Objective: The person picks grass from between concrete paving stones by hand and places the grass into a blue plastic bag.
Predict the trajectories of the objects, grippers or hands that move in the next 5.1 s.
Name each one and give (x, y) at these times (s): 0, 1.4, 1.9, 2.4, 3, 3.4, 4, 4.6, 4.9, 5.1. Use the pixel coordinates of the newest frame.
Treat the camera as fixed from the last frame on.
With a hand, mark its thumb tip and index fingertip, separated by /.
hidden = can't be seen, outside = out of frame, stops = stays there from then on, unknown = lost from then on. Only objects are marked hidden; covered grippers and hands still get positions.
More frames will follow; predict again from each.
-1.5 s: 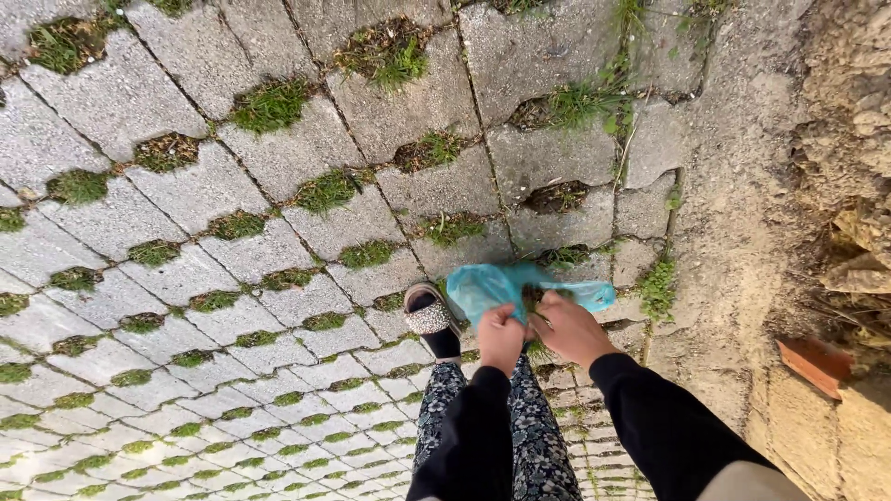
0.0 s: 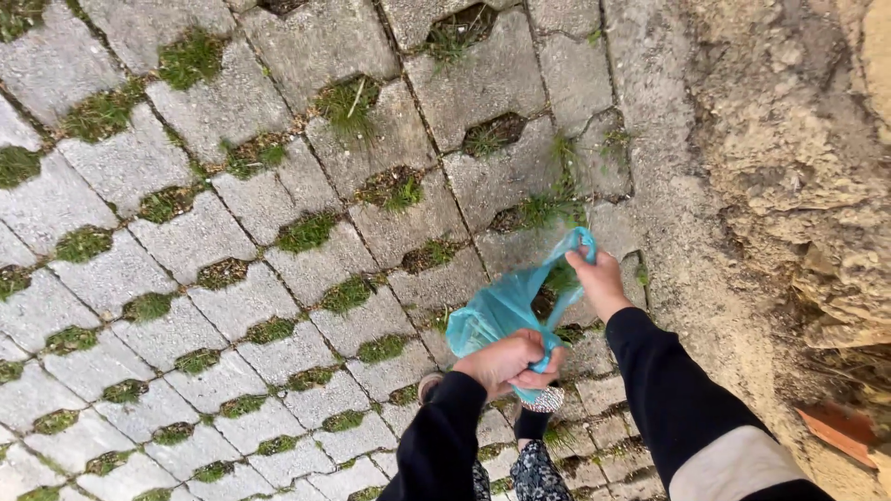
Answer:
blue plastic bag: (504, 315) (513, 277) (520, 272) (517, 275) (519, 272) (521, 276) (523, 278) (528, 273) (523, 283) (525, 285)
tuft of thin grass: (562, 150) (562, 150) (558, 148) (555, 146) (565, 154) (615, 140) (648, 210) hidden hidden hidden
left hand: (551, 368)/(549, 375) (518, 252)/(520, 245) (517, 234)/(524, 230) (522, 241)/(521, 231) (526, 242)/(522, 231) (535, 248)/(523, 243) (496, 246)/(494, 241) (506, 255)/(504, 247) (515, 270)/(501, 262) (513, 270)/(503, 263)
right hand: (567, 252)/(573, 253) (566, 219)/(559, 215) (546, 163)/(565, 130) (558, 150)/(569, 155) (576, 148)/(583, 165) (640, 137)/(625, 149) (678, 201)/(649, 209) (507, 282)/(514, 291) (524, 296)/(526, 280) (492, 277)/(506, 252)

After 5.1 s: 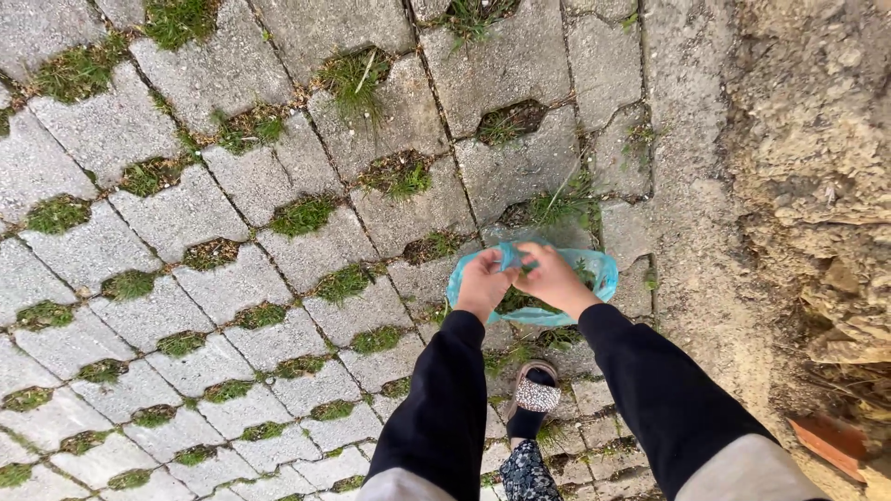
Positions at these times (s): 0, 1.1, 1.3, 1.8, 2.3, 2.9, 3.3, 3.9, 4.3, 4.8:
blue plastic bag: (537, 285) (534, 288) (533, 291) (537, 293) (539, 291) (542, 288) (542, 282) (543, 288) (540, 300) (517, 297)
left hand: (525, 268)/(514, 260) (517, 274)/(511, 257) (509, 277)/(498, 258) (505, 279)/(511, 281) (507, 277)/(505, 254) (515, 283)/(519, 264) (493, 260)/(497, 242) (518, 264)/(527, 259) (522, 272)/(520, 290) (562, 328)/(550, 305)
right hand: (504, 276)/(520, 249) (510, 289)/(511, 309) (509, 287)/(497, 285) (531, 291)/(517, 297) (566, 292)/(570, 285) (529, 309)/(529, 307) (551, 317)/(548, 322) (577, 279)/(573, 263) (591, 311)/(603, 307) (572, 320)/(558, 323)

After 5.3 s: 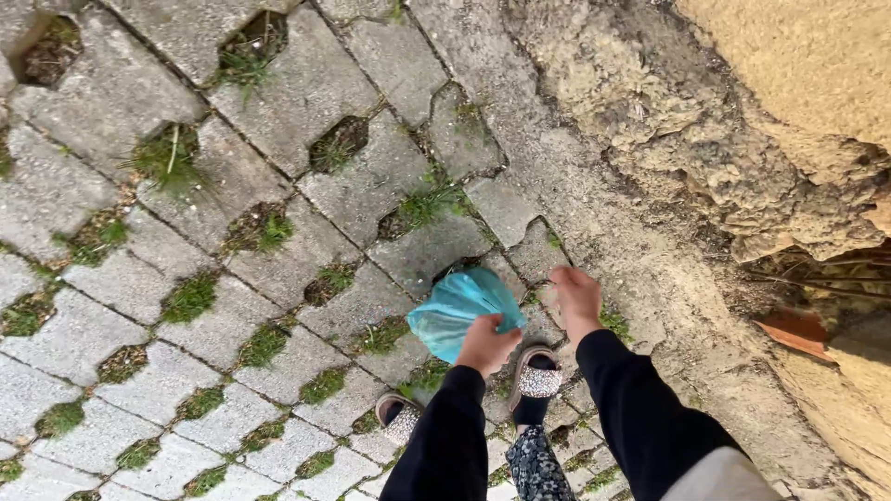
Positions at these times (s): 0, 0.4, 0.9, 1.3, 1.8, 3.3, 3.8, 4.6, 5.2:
blue plastic bag: (462, 313) (487, 304) (494, 305) (495, 306) (495, 305) (506, 315) (485, 322) (466, 355) (546, 380)
left hand: (522, 336)/(520, 338) (524, 300)/(519, 309) (512, 291)/(511, 297) (512, 291)/(509, 298) (514, 290)/(513, 296) (480, 330)/(469, 303) (529, 336)/(498, 315) (515, 394)/(514, 387) (584, 435)/(588, 438)
right hand: (552, 270)/(554, 270) (548, 253)/(552, 260) (543, 237)/(553, 248) (548, 250)/(554, 252) (540, 248)/(546, 245) (556, 321)/(562, 316) (524, 337)/(523, 335) (506, 397)/(498, 401) (568, 404)/(561, 407)

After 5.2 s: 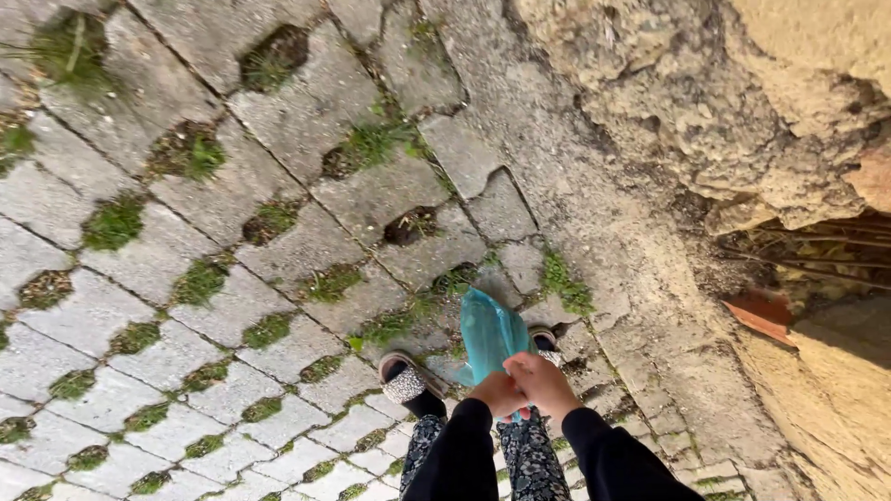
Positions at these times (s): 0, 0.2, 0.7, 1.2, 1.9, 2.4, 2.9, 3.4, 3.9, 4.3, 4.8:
blue plastic bag: (493, 338) (516, 336) (521, 324) (514, 323) (512, 329) (514, 321) (507, 330) (526, 336) (515, 332) (509, 331) (504, 337)
left hand: (525, 397)/(530, 400) (544, 385)/(545, 397) (548, 294)/(548, 283) (550, 284)/(549, 264) (550, 304)/(559, 277) (540, 293)/(552, 280) (520, 295)/(519, 308) (557, 287)/(556, 307) (562, 292)/(554, 301) (555, 294)/(552, 299) (539, 293)/(531, 304)
right hand: (510, 363)/(504, 366) (530, 352)/(527, 356) (571, 293)/(578, 289) (553, 265)/(553, 276) (545, 268)/(555, 279) (539, 262)/(542, 267) (549, 301)/(547, 295) (566, 304)/(572, 313) (565, 298)/(569, 303) (558, 298)/(561, 295) (544, 304)/(535, 301)

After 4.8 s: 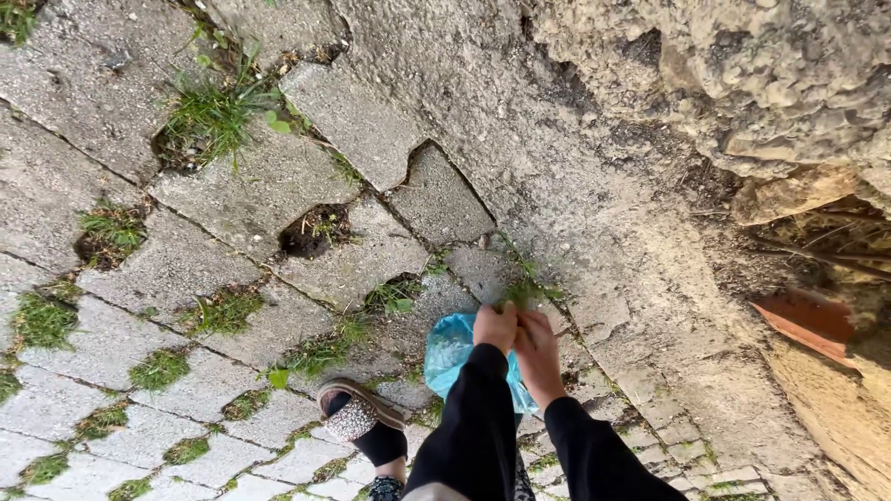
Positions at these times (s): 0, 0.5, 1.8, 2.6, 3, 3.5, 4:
blue plastic bag: (468, 359) (486, 358) (491, 356) (487, 355) (476, 375) (377, 382) (368, 338)
leafy green weed clump: (518, 295) (528, 290) (492, 306) (467, 328) (449, 335) (354, 366) (375, 379)
left hand: (510, 302)/(503, 314) (515, 302)/(519, 287) (480, 287)/(486, 300) (456, 305)/(463, 314) (437, 315)/(445, 320) (353, 317)/(398, 321) (399, 371)/(398, 366)
right hand: (510, 324)/(500, 318) (534, 297)/(538, 296) (533, 280)/(553, 265) (523, 258)/(536, 257) (422, 345)/(423, 336) (377, 364)/(380, 343) (415, 350)/(425, 331)

